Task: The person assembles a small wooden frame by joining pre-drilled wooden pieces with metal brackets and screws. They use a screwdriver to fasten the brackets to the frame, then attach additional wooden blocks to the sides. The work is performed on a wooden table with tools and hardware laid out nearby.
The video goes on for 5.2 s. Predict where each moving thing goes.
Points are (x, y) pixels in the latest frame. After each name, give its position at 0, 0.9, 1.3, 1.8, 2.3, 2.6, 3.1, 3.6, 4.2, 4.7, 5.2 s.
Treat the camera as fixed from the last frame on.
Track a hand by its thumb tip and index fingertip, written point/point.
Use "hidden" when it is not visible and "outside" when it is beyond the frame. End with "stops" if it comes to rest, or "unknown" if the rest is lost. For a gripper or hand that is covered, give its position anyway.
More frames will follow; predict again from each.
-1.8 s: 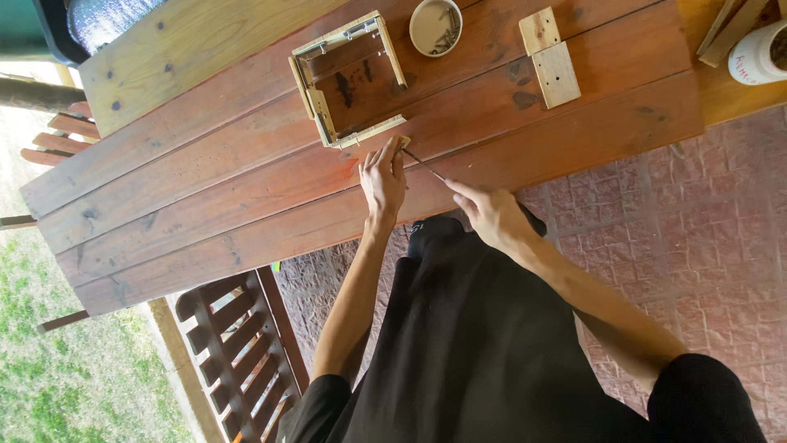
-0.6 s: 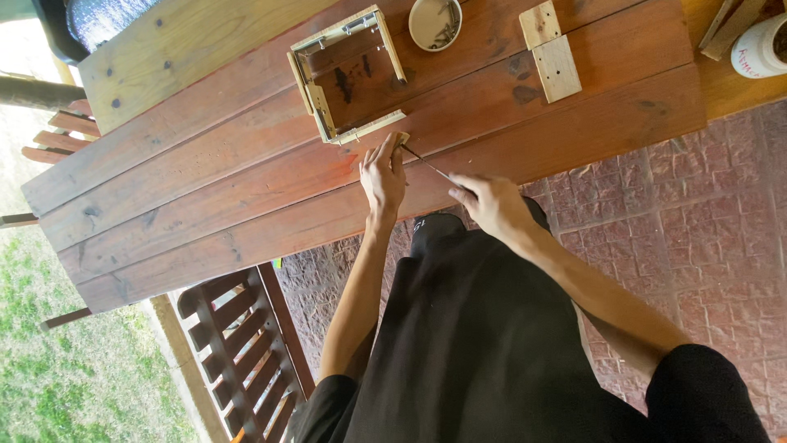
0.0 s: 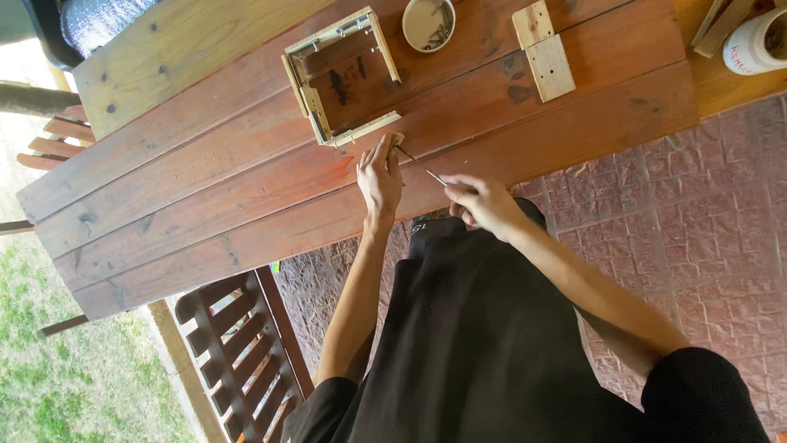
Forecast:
right hand: (449, 188)/(446, 179) (443, 204)/(442, 182) (453, 187)/(443, 182) (456, 186)/(445, 184) (454, 185)/(445, 187) (447, 192)/(440, 180) (447, 195)/(443, 183) (454, 196)/(450, 177) (452, 203)/(441, 195) (445, 195)/(440, 172) (456, 184)/(443, 181)

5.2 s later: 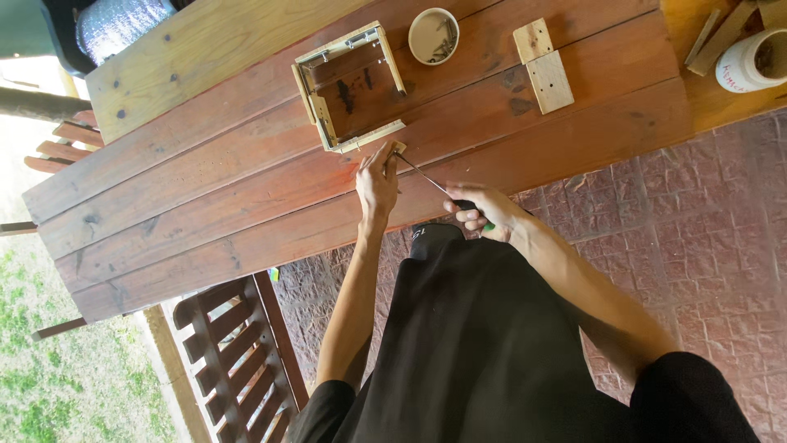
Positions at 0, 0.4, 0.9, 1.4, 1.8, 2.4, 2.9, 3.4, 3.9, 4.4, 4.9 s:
screwdriver with black and green handle: (445, 192) (460, 192) (498, 125) (491, 114) (491, 114) (490, 113) (443, 187) (438, 191) stops
left hand: (394, 158)/(393, 140) (399, 161)/(398, 144) (397, 165)/(398, 143) (399, 166)/(397, 141) (396, 181)/(384, 157) (404, 174)/(390, 154) (397, 170)/(387, 158) (398, 174)/(391, 159) (397, 171)/(391, 158) (396, 173)/(390, 158) (398, 164)/(397, 148)
right hand: (454, 192)/(441, 189) (468, 204)/(468, 196) (501, 156)/(503, 137) (442, 158)/(440, 135) (417, 164)/(410, 154) (489, 147)/(499, 118) (475, 209)/(458, 191) (467, 210)/(447, 194) stops

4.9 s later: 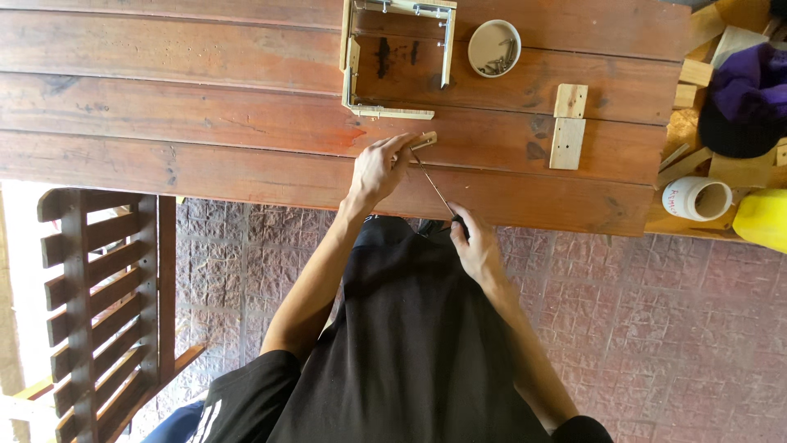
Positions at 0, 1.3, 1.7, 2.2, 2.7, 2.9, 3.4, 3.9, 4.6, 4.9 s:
right hand: (454, 225)/(448, 205) (440, 217)/(433, 212) (436, 218)/(431, 203) (440, 222)/(436, 202) (443, 212)/(439, 214) (440, 217)/(436, 202) (433, 217)/(434, 199) (435, 210)/(433, 209) (438, 207)/(437, 207) (436, 219)/(439, 204)

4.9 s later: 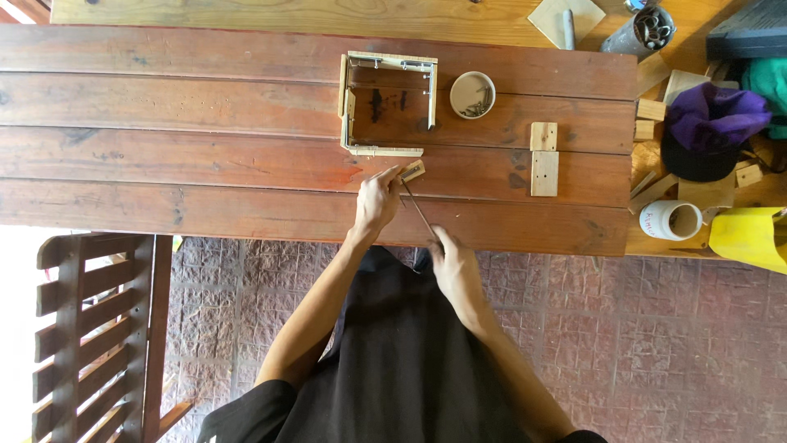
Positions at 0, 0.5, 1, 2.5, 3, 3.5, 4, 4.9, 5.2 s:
right hand: (431, 247)/(432, 233) (431, 236)/(434, 243) (428, 240)/(426, 228) (423, 244)/(424, 222) (423, 245)/(426, 226) (422, 242)/(423, 228) (414, 244)/(419, 233) (426, 244)/(423, 219) (422, 245)/(420, 221)

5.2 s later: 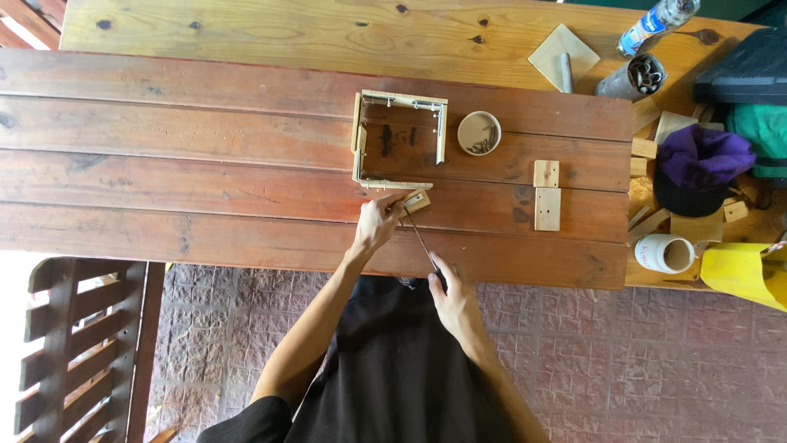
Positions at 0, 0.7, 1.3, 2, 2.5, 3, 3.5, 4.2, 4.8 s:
screwdriver with black and green handle: (429, 256) (428, 254) (427, 254) (429, 254) (424, 255) (428, 254) (479, 253) (495, 209) (495, 209)
right hand: (431, 277)/(429, 252) (430, 276)/(428, 253) (430, 270)/(426, 252) (430, 275)/(429, 255) (429, 269)/(424, 264) (438, 264)/(433, 264) (473, 273)/(480, 264) (517, 211)/(537, 205) (547, 193)/(567, 184)

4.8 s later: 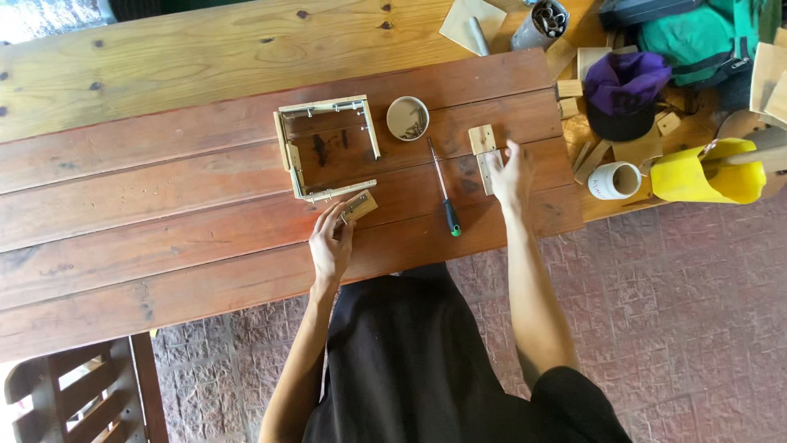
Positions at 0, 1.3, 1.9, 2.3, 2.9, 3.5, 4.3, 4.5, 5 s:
wooden block with metal corner bracket: (358, 207) (361, 215) (354, 215) (356, 228) (351, 218) stops
small square drilled wooden block: (482, 139) (376, 202) (388, 219) (388, 241) (369, 213) stops
left hand: (354, 221)/(347, 204) (373, 218)/(368, 209) (364, 233)/(371, 223) (355, 240)/(341, 239) (356, 230)/(350, 205) (360, 230)/(354, 201) (362, 226)/(349, 193) stops
right hand: (490, 157)/(505, 143) (383, 214)/(378, 204) (388, 224)/(385, 205) (396, 241)/(389, 237) (379, 225)/(378, 219) (378, 222)/(378, 214) (419, 115)/(417, 113) (419, 114)/(419, 112) (379, 197)/(376, 194)

